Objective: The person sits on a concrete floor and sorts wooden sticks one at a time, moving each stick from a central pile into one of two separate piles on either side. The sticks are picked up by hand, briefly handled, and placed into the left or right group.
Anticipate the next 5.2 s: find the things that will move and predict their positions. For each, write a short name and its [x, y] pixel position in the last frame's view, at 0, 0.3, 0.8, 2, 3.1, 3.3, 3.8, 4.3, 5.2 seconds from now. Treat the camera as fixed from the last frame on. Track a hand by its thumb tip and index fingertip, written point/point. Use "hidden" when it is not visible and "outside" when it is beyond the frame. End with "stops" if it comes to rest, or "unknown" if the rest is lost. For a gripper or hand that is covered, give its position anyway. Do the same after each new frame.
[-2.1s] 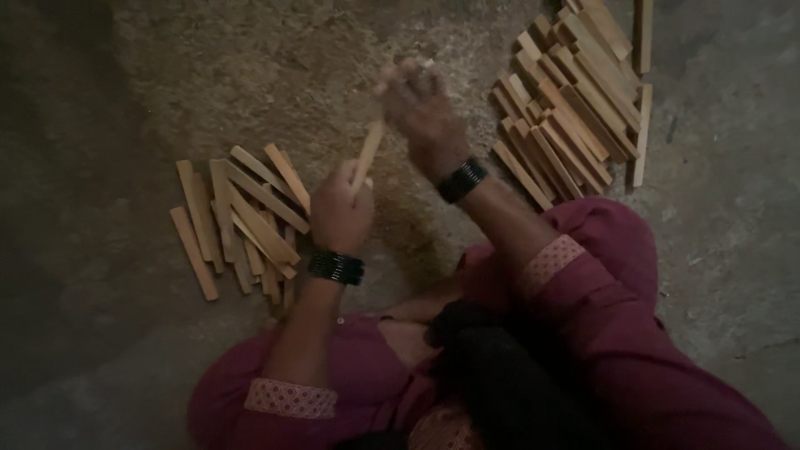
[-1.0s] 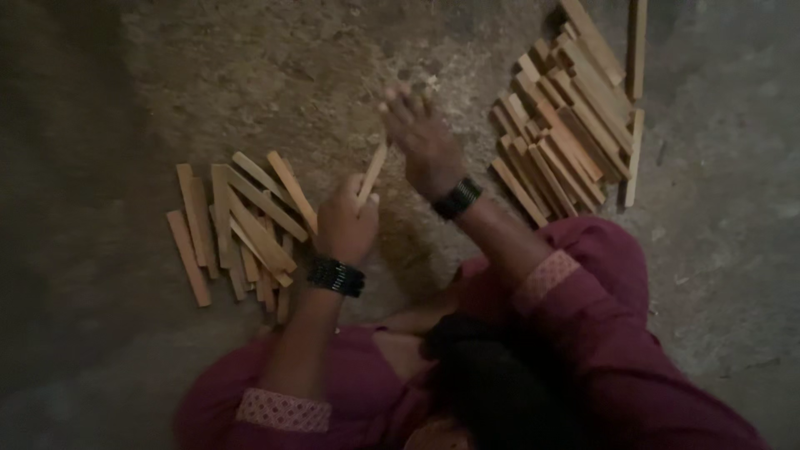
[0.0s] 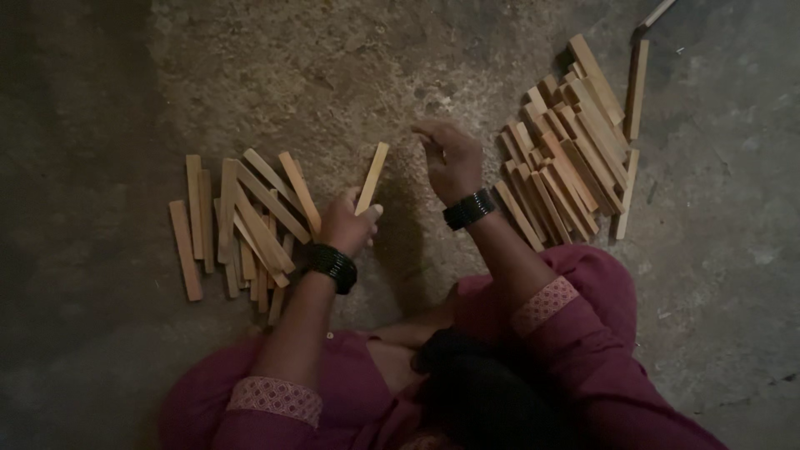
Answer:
light wooden stick: [370, 184] [385, 188] [389, 181] [374, 186] [382, 181] [368, 159] [370, 159] [369, 162] [374, 180]
small dark sandpaper piece: [422, 136] [424, 144] [434, 136] [399, 159] [372, 188] [367, 193] [436, 127] hidden hidden
left hand: [377, 204]/[367, 189] [385, 212]/[388, 198] [387, 208]/[391, 191] [375, 213]/[382, 183] [376, 206]/[368, 191] [355, 203]/[347, 176] [358, 191]/[364, 189] [340, 187]/[343, 183] [339, 186]/[362, 185]
right hand: [429, 137]/[419, 122] [423, 143]/[429, 130] [433, 142]/[434, 133] [401, 163]/[380, 149] [414, 148]/[401, 133] [390, 165]/[377, 152] [432, 149]/[411, 126] [383, 170]/[366, 152] [410, 153]/[373, 144]

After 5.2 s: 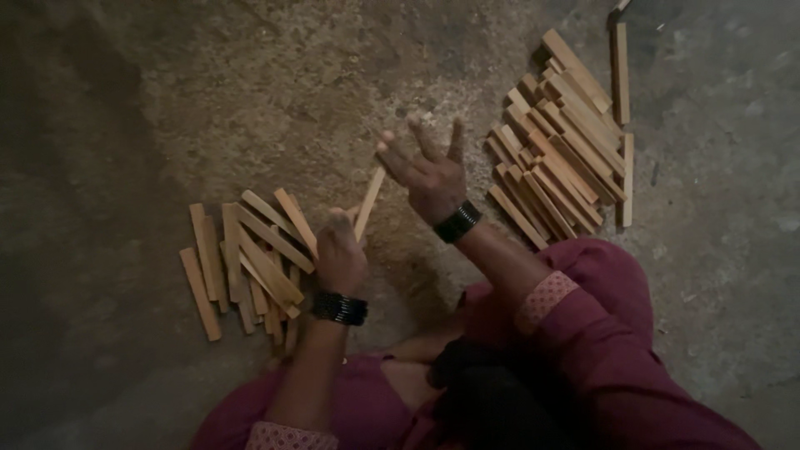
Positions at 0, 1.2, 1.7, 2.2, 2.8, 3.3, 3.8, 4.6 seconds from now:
light wooden stick: [369, 202] [366, 177] [356, 217] [313, 189] [367, 222] [381, 210] [369, 216] [362, 205]
small dark sandpaper piece: hidden [358, 216] [375, 189] [370, 209] [378, 182] [392, 171] [383, 175] [382, 172]
left hand: [334, 214]/[360, 208] [363, 222]/[355, 207] [360, 223]/[353, 197] [340, 195]/[355, 197] [358, 215]/[375, 209] [378, 230]/[386, 211] [377, 236]/[378, 222] [359, 227]/[354, 205]
right hand: [401, 171]/[362, 168] [391, 187]/[363, 183] [379, 194]/[364, 181] [380, 210]/[364, 202] [387, 177]/[362, 171] [391, 168]/[378, 165] [390, 175]/[368, 171] [393, 178]/[367, 176]

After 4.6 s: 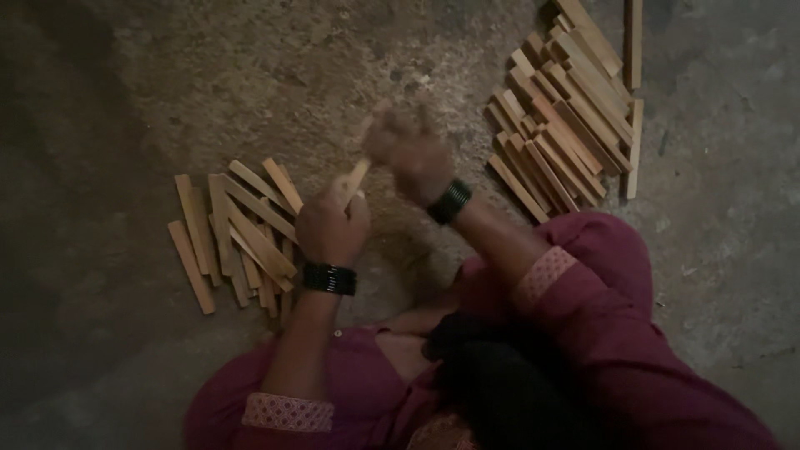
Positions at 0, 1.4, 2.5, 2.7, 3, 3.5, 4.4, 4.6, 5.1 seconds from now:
light wooden stick: [355, 176] [352, 191] [360, 185] [357, 184] [353, 184] [369, 148] [350, 186] [339, 182] [300, 159]
small dark sandpaper piece: [376, 141] [358, 178] [369, 182] [367, 173] [355, 181] hidden hidden [370, 163] [370, 151]
left hand: [353, 199]/[347, 176] [356, 192]/[351, 190] [353, 197]/[347, 189] [350, 197]/[345, 188] [353, 194]/[348, 186] [357, 179]/[368, 187] [342, 175]/[344, 193] [316, 165]/[327, 170] [318, 167]/[330, 167]
right hand: [388, 147]/[360, 146] [367, 186]/[357, 154] [369, 178]/[356, 152] [379, 173]/[352, 154] [365, 185]/[351, 158] [387, 134]/[373, 108] [369, 168]/[347, 158] [375, 161]/[369, 152] [379, 156]/[371, 159]

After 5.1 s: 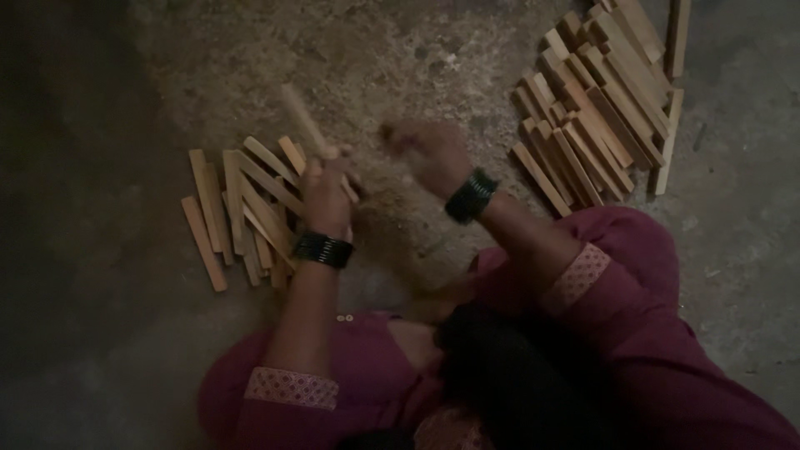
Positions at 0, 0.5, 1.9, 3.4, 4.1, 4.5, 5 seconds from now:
light wooden stick: [316, 138] [387, 174] [367, 145] [386, 157] [360, 167] stops
small dark sandpaper piece: [389, 132] [408, 105] [350, 161] [411, 98] [369, 143] [375, 150] [378, 149]
left hand: [335, 147]/[347, 147] [326, 151]/[394, 154] [305, 147]/[372, 143] [390, 177]/[385, 164] [363, 169]/[359, 156] [355, 173]/[351, 160] [360, 171]/[352, 172]
right hand: [398, 138]/[390, 141] [394, 147]/[379, 108] [366, 164]/[345, 137] [415, 97]/[401, 84] [398, 148]/[364, 115] [391, 152]/[361, 114] [378, 159]/[363, 131]

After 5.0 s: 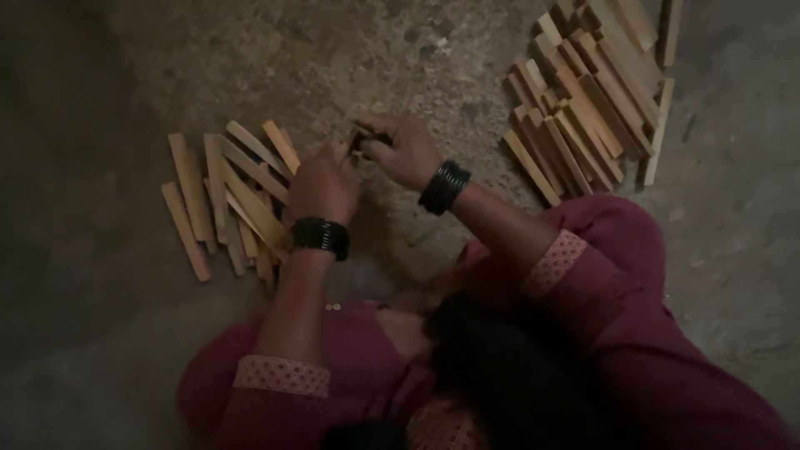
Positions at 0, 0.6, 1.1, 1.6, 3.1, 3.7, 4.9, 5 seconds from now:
light wooden stick: [349, 153] [375, 232] [405, 322] [377, 208] [358, 207] [362, 203] [356, 204] [369, 199]
small dark sandpaper piece: [366, 136] [397, 202] [476, 259] [444, 157] [377, 161] [381, 145] [371, 164] [388, 138]
left hand: [349, 158]/[340, 160] [360, 161]/[373, 157] [395, 344]/[405, 299] [350, 232]/[368, 223] [323, 198]/[362, 186] [325, 197]/[359, 191] [342, 204]/[359, 215] [364, 207]/[371, 193]
right hand: [367, 146]/[351, 117] [390, 201]/[384, 182] [469, 261]/[469, 240] [448, 153]/[433, 140] [389, 173]/[358, 160] [394, 167]/[362, 151] [394, 173]/[355, 160] [413, 147]/[385, 119]

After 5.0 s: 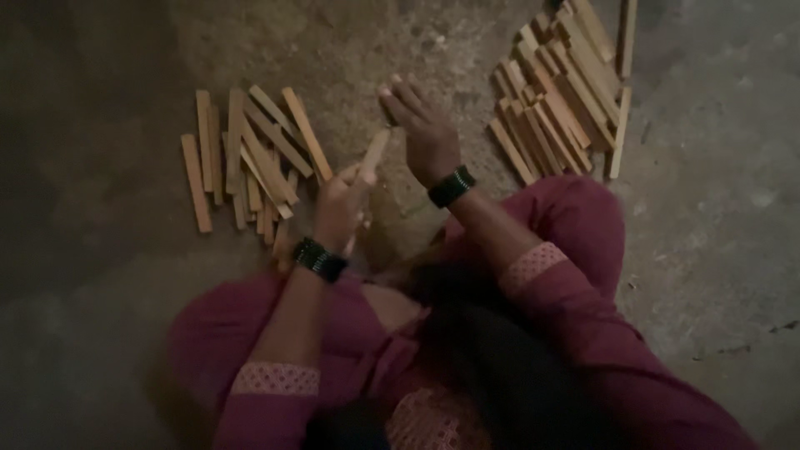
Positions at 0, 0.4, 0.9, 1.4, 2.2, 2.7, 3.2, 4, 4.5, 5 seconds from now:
light wooden stick: [369, 165] [360, 151] [365, 165] [349, 154] [307, 135] [312, 167] [378, 193] [391, 141] [389, 154] [390, 145]
small dark sandpaper piece: [390, 112] [360, 167] [385, 121] [402, 108] [458, 114] [488, 146] [489, 146] [451, 93] [416, 109] [392, 151]
left hand: [364, 169]/[371, 162] [363, 195]/[358, 163] [365, 200]/[375, 167] [357, 183]/[355, 156] [306, 160]/[321, 154] [311, 187]/[329, 175] [372, 199]/[389, 189] [377, 142]/[391, 149] [349, 134]/[402, 138] [346, 140]/[392, 160]
right hand: [411, 124]/[389, 93] [376, 163]/[356, 148] [389, 134]/[365, 119] [401, 113]/[415, 101] [462, 116]/[459, 116] [488, 144]/[491, 145] [487, 146]/[489, 142] [450, 94]/[436, 73] [412, 130]/[399, 124] [397, 144]/[388, 134]

